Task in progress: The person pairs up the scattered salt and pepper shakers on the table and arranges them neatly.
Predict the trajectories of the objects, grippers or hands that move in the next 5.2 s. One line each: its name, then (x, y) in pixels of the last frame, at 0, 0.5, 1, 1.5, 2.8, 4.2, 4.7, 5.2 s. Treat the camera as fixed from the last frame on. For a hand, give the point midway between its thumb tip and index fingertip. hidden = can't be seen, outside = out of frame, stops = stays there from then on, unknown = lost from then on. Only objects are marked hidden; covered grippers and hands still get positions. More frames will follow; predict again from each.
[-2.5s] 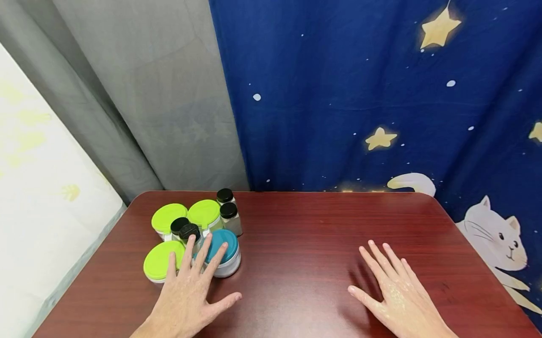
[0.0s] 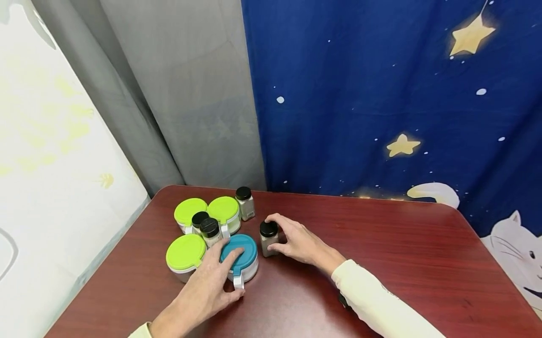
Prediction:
blue-lidded seasoning jar: (240, 258) (243, 257) (266, 261) (315, 241) (378, 224) stops
square black-capped shaker: (269, 238) (269, 245) (293, 254) (342, 237) (401, 226) stops
left hand: (239, 271) (246, 264) (267, 268) (315, 246) (376, 226) (354, 223) (316, 243) (258, 257)
right hand: (261, 236) (261, 243) (286, 249) (336, 233) (395, 219) (385, 222) (340, 235) (292, 247)

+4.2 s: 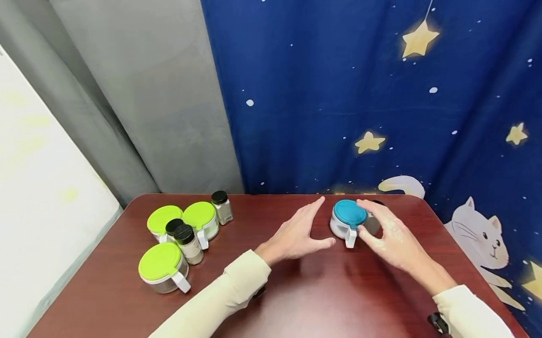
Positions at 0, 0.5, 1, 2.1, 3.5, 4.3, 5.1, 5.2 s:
green-lidded jar of dark seasoning: (163, 268) (163, 268) (163, 268) (168, 264) (197, 265) (250, 239) (282, 217) (284, 217)
round black-capped shaker: (189, 244) (189, 244) (189, 244) (189, 246) (223, 248) (274, 231) (302, 216) (304, 215)
left hand: (326, 219) (290, 241) (232, 259) (171, 265) (198, 269) (248, 246) (278, 223) (280, 222)
right hand: (354, 216) (312, 231) (267, 246) (179, 244) (213, 245) (265, 226) (296, 209) (298, 208)

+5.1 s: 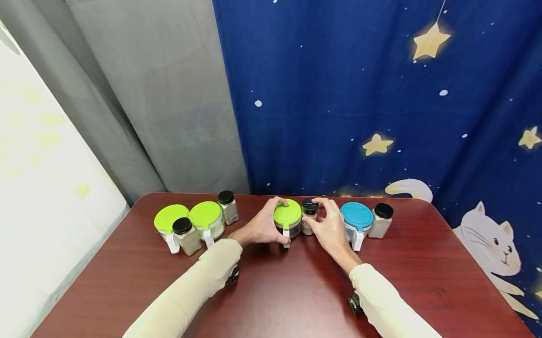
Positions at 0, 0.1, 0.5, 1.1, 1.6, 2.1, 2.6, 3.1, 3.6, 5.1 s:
square black-capped shaker: (187, 236) (187, 236) (187, 236) (187, 236) (187, 236) (187, 236) (183, 235) (185, 238) (185, 239) (188, 248)
left hand: (284, 223) (286, 223) (291, 222) (284, 221) (253, 214) (162, 186) (167, 225) (171, 229) (173, 229) (167, 230)
right hand: (302, 210) (305, 209) (310, 208) (302, 207) (280, 210) (233, 234) (179, 236) (180, 238) (180, 241) (179, 247)

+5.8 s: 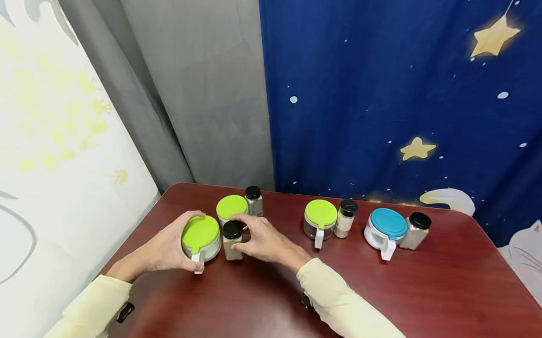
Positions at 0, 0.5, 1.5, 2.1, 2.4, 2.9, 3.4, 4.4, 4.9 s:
green-lidded jar of white seasoning: (202, 238) (221, 253) (305, 271) (382, 284) (403, 286) (409, 286) (412, 283) (406, 284) (406, 284)
square black-capped shaker: (233, 240) (249, 250) (339, 273) (415, 285) (435, 286) (441, 283) stops
left hand: (199, 242) (218, 260) (305, 280) (382, 293) (403, 295) (411, 296) (414, 293) (372, 284) (262, 259)
right hand: (226, 234) (240, 244) (329, 265) (406, 276) (427, 277) (434, 276) (436, 275) (429, 267) (333, 276)

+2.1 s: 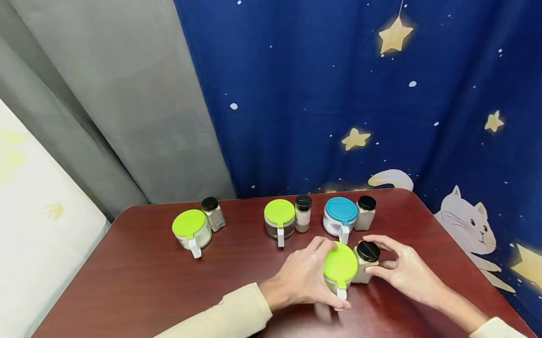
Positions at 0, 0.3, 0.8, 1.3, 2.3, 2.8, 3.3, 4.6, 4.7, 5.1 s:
green-lidded jar of white seasoning: (339, 268) (358, 266) (363, 265) (365, 262) (360, 264) stops
square black-capped shaker: (365, 262) (382, 260) (387, 256) stops
green-lidded jar of white seasoning: (192, 230) (192, 230) (192, 230) (192, 230) (192, 230) (192, 230) (193, 229) (195, 231) (195, 232) (194, 247)
square black-capped shaker: (213, 214) (213, 214) (213, 214) (213, 214) (213, 214) (213, 214) (213, 214) (217, 222) (217, 222) (220, 237)
left hand: (338, 277) (357, 274) (365, 273) (367, 270) (326, 269) (223, 268) (192, 232) (196, 236) (196, 237) (197, 252)
right hand: (358, 256) (376, 253) (381, 251) (383, 250) (371, 243) (288, 269) (215, 218) (209, 218) (209, 219) (211, 232)

